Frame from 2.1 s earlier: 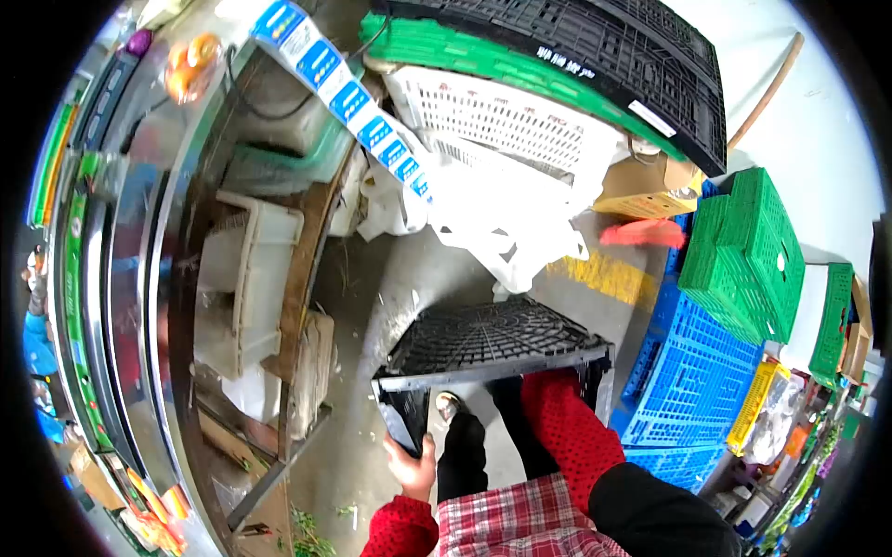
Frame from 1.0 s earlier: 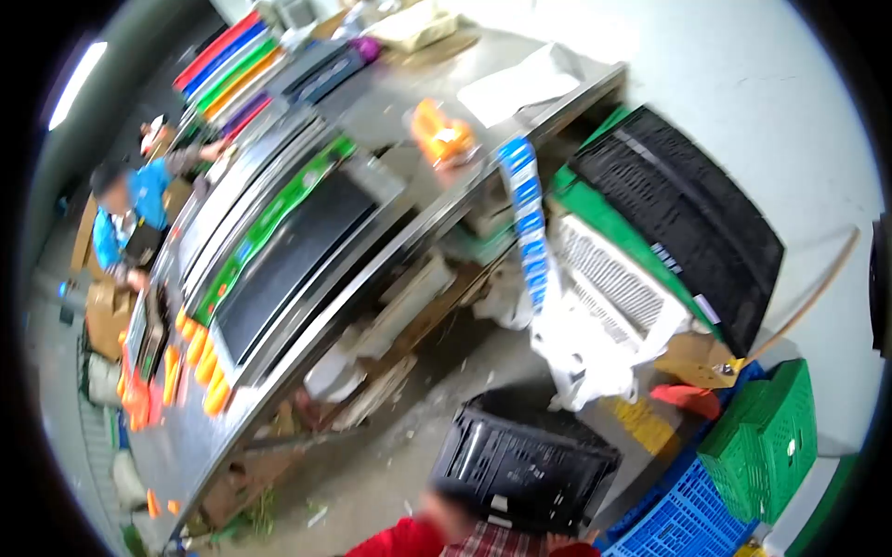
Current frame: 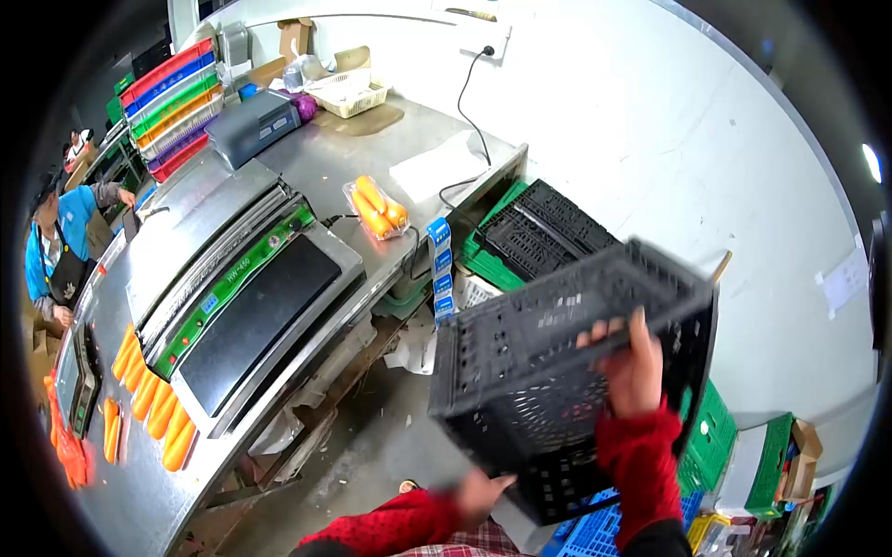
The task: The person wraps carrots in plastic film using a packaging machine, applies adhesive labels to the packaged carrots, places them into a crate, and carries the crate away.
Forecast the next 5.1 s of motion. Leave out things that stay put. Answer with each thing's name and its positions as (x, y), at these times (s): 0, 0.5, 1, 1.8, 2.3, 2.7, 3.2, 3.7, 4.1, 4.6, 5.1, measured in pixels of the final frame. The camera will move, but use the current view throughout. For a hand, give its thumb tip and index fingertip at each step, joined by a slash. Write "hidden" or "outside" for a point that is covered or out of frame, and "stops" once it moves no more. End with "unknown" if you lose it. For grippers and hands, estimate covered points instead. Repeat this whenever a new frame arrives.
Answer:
black plastic crate: (574, 376) (606, 218) (556, 194) stops
wrapped pack of carrots: (376, 206) (376, 206) (375, 211) (400, 194) stops
sheets of adhesive labels: (440, 167) (440, 167) (440, 167) (436, 164) (283, 99) (245, 127) (249, 139) (254, 143) (262, 146) stops
left hand: (514, 472)/(513, 462) (474, 352)/(467, 346) (310, 399)/(307, 397) (239, 409)/(240, 409) (232, 372)/(241, 388) (234, 378)/(240, 394) (224, 367)/(222, 378) (198, 327)/(194, 330) (203, 327)/(196, 325) (207, 331)/(199, 328) unknown
right hand: (642, 310)/(614, 325) (545, 217)/(565, 190) (370, 222)/(388, 203) (423, 154)/(442, 162) (284, 99)/(285, 100) (233, 130)/(249, 116) (340, 191)/(333, 167) (228, 157)/(234, 144) (163, 237)/(158, 228) (167, 248)/(160, 237) unknown

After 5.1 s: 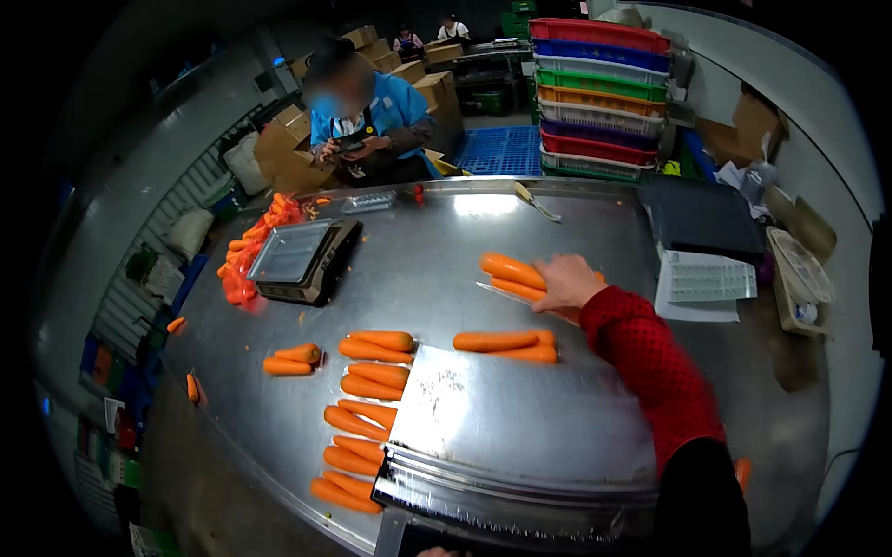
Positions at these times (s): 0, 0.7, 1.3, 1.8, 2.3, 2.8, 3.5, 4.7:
clear tray of carrots: (528, 337) (549, 445) (537, 449) (537, 449) (538, 450) outside outside outside
clear plastic film: hidden (530, 518) (530, 518) (513, 552) (544, 433) (512, 549) (522, 517) hidden

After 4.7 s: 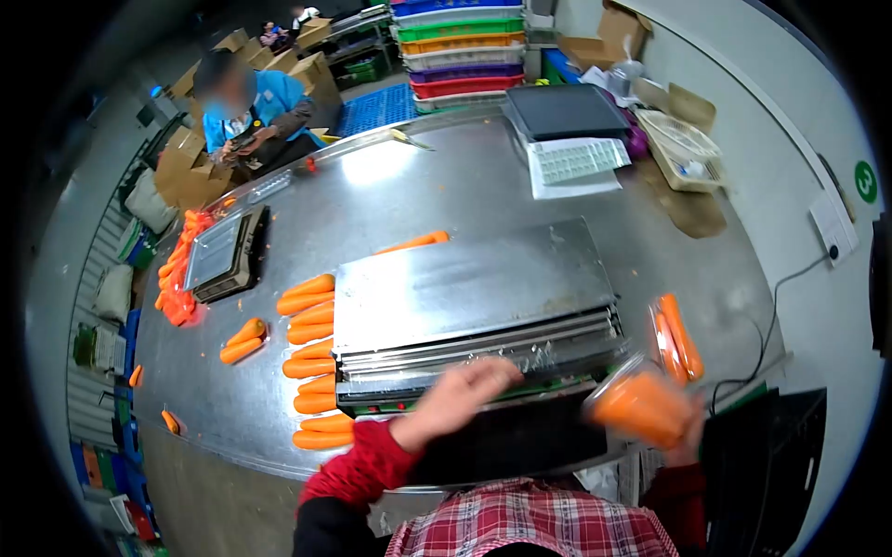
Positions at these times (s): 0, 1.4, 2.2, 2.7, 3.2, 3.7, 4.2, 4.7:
clear tray of carrots: (641, 405) hidden hidden hidden hidden (684, 330) stops
clear tray of carrots: (415, 242) (415, 242) (475, 244) (469, 243) (470, 233) (442, 275) (448, 269) (439, 283)
pair of carrots: hidden (418, 196) (429, 207) (428, 173) (391, 205) (435, 278) (442, 270) hidden
single carrot: hidden (434, 225) (434, 225) (434, 225) (426, 236) (420, 243) (443, 194) (457, 294)
left hand: (502, 374)/(509, 368) (412, 214)/(413, 193) (419, 218)/(418, 209) (425, 190)/(413, 177) (383, 210)/(384, 180) (458, 290)/(443, 253) (448, 288)/(422, 254) (399, 314)/(394, 281)
right hand: (697, 397)/(677, 392) (626, 263)/(640, 232) (480, 238)/(490, 227) (476, 253)/(470, 234) (456, 203)/(445, 237) (439, 236)/(429, 222) (472, 216)/(468, 182) (493, 299)/(473, 268)

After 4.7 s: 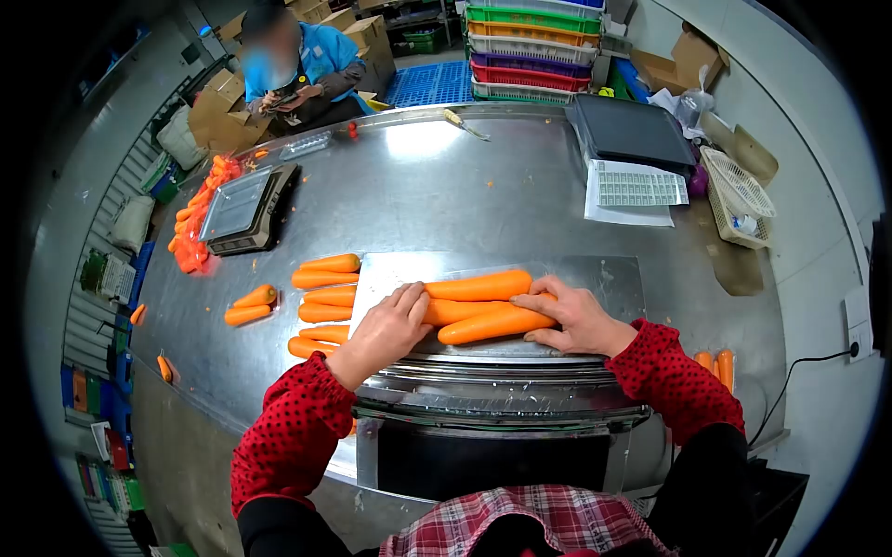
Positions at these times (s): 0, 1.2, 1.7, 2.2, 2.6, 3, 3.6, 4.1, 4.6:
clear tray of carrots: (478, 306) (481, 305) (496, 330) (494, 326) (494, 326) (488, 335) (467, 480) (464, 465) (466, 464)
clear plastic film: hidden (489, 405) (489, 405) (476, 400) (496, 298) (483, 322) hidden hidden hidden
left hand: (427, 329)/(428, 294) (448, 302)/(449, 284) (449, 318)/(450, 302) (381, 387)/(366, 397) (391, 243)/(410, 250) (412, 311)/(411, 318) (379, 461)/(375, 462) (350, 458)/(359, 466) (351, 443)/(356, 454)
right hand: (532, 337)/(519, 299) (518, 296)/(518, 275) (540, 307)/(536, 297) (583, 398)/(594, 408) (645, 273)/(636, 272) (569, 304)/(566, 298) (566, 449)/(559, 451) (592, 448)/(586, 452) (598, 445)/(590, 454)

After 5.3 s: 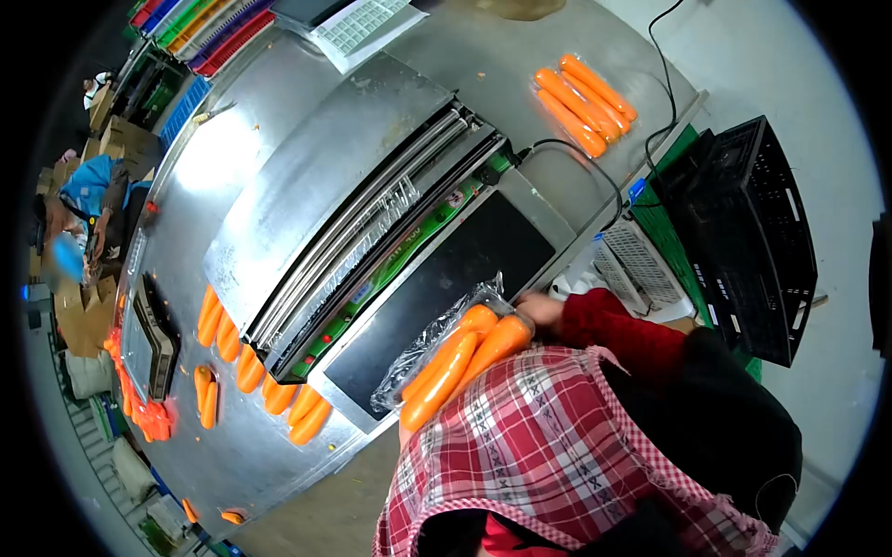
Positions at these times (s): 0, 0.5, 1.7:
clear tray of carrots: (460, 362) (481, 384) (585, 125)
left hand: (417, 402)/(425, 410) (457, 349)/(474, 351) (338, 439)/(298, 422)
right hand: (504, 322)/(496, 321) (542, 288)/(520, 302) (608, 71)/(627, 71)

